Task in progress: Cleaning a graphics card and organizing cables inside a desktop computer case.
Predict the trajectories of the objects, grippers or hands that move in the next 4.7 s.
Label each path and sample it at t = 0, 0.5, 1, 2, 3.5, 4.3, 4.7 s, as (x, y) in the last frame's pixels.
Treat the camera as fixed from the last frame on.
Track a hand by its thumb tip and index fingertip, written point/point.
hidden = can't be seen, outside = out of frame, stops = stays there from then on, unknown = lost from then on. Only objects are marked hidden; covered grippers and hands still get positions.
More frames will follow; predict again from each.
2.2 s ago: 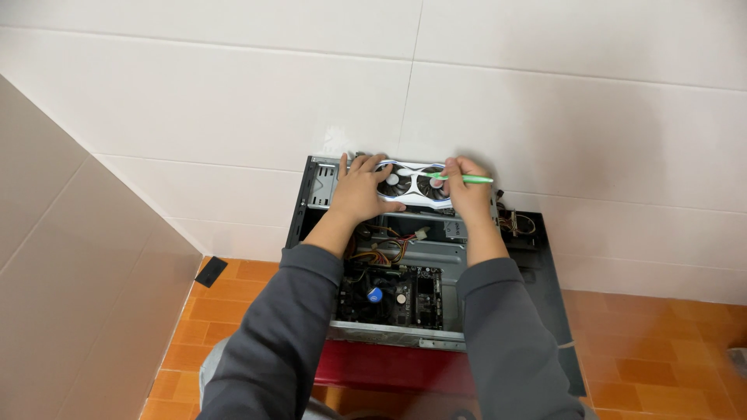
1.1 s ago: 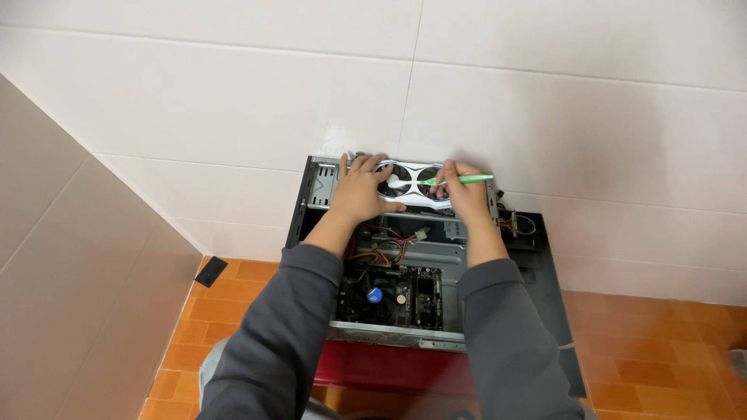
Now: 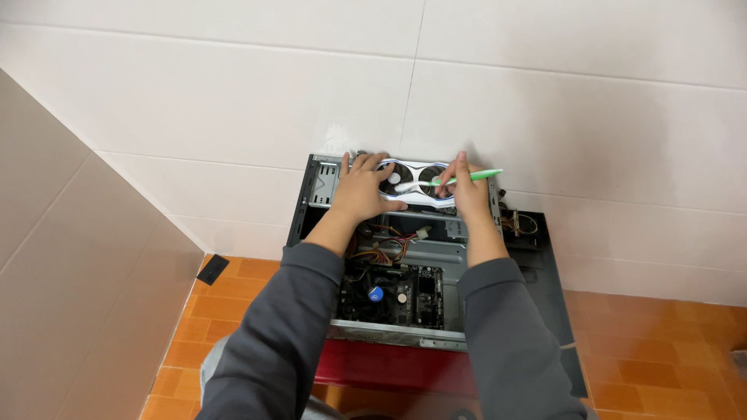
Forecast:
left hand: (404, 209)/(393, 166) (403, 209)/(393, 166) (403, 208)/(392, 166) (402, 207)/(384, 173) (401, 197)/(384, 183) (398, 203)/(385, 173) (398, 203)/(384, 175)
right hand: (463, 150)/(441, 180) (454, 155)/(433, 179) stops

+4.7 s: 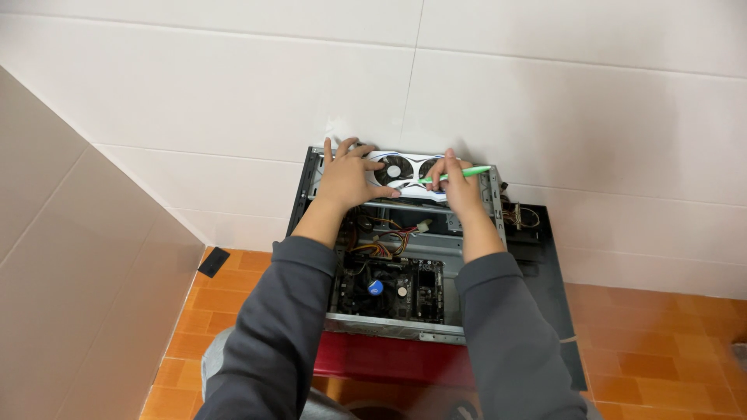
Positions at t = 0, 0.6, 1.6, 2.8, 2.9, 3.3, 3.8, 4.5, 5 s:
green and white toothbrush: (440, 177) (442, 177) (441, 179) (445, 168) (445, 168) (446, 168) (440, 168) (453, 162) (442, 168)
left hand: (398, 196)/(384, 168) (397, 195)/(382, 169) (393, 197)/(385, 144) (395, 197)/(387, 148) (395, 197)/(388, 151) (397, 195)/(389, 167) (399, 195)/(390, 168) stops
right hand: (451, 148)/(434, 182) (450, 147)/(437, 180) (443, 150)/(431, 180) (452, 151)/(435, 173) (451, 151)/(434, 174) (453, 148)/(437, 172) (449, 149)/(434, 171) (459, 147)/(440, 165) (450, 149)/(434, 171)

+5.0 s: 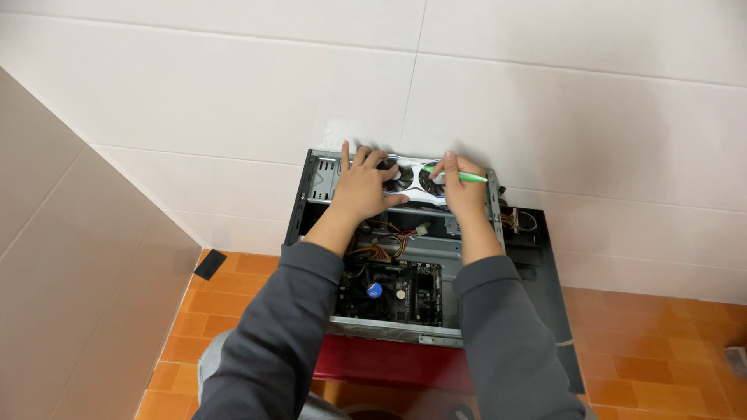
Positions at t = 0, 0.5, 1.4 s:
green and white toothbrush: (442, 171) (451, 172) (465, 171)
right hand: (450, 153)/(434, 174) (464, 148)/(444, 175) (474, 148)/(455, 172)

